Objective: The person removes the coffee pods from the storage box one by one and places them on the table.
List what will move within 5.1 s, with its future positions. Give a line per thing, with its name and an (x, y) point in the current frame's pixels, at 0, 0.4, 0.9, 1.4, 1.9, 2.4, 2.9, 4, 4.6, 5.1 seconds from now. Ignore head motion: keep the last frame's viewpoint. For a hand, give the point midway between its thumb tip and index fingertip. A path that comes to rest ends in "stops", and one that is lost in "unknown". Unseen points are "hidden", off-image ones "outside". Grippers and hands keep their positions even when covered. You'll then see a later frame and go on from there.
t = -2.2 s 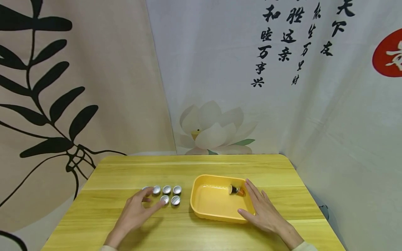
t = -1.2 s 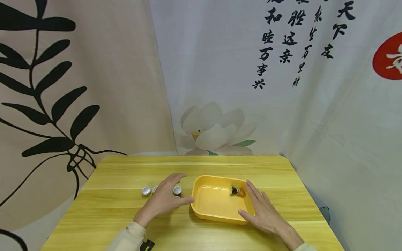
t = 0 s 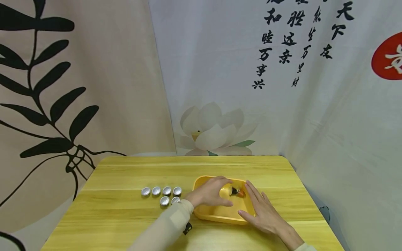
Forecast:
black coffee pod: (234, 191) (234, 191) (234, 191) (232, 195) (231, 197) (229, 196) (227, 193) (195, 187) (177, 189) (160, 191)
left hand: (229, 193) (232, 193) (233, 194) (230, 198) (229, 199) (226, 199) (224, 196) (195, 191) (177, 192) (161, 192)

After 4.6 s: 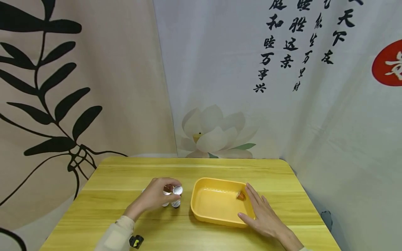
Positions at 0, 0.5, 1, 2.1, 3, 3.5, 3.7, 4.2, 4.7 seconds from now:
black coffee pod: (178, 190) (161, 192) (152, 197) (153, 201) stops
left hand: (178, 193) (161, 193) (153, 198) (153, 203) (150, 203) (146, 198) (149, 197) (164, 191) (185, 190)

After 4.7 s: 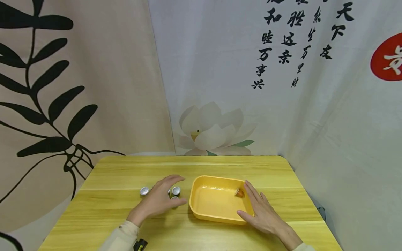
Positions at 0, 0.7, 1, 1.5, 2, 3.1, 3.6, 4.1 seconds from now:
orange coffee pod: (239, 193) (239, 193) (239, 193) (239, 193) (239, 193) (239, 195) (239, 197) (232, 197)
left hand: (183, 188) (211, 189) (220, 190) (229, 192) (235, 194) (234, 197) (234, 201) (228, 200)

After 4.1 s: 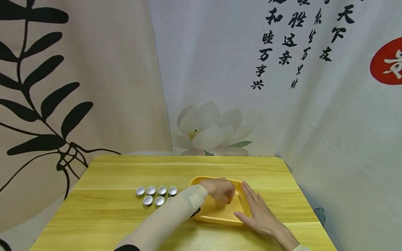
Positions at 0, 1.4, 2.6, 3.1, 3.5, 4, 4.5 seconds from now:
orange coffee pod: (229, 198) (211, 181) (147, 188) (138, 196) (136, 200) stops
left hand: (225, 201) (210, 184) (149, 188) (139, 195) (137, 200) (136, 204) (137, 203)

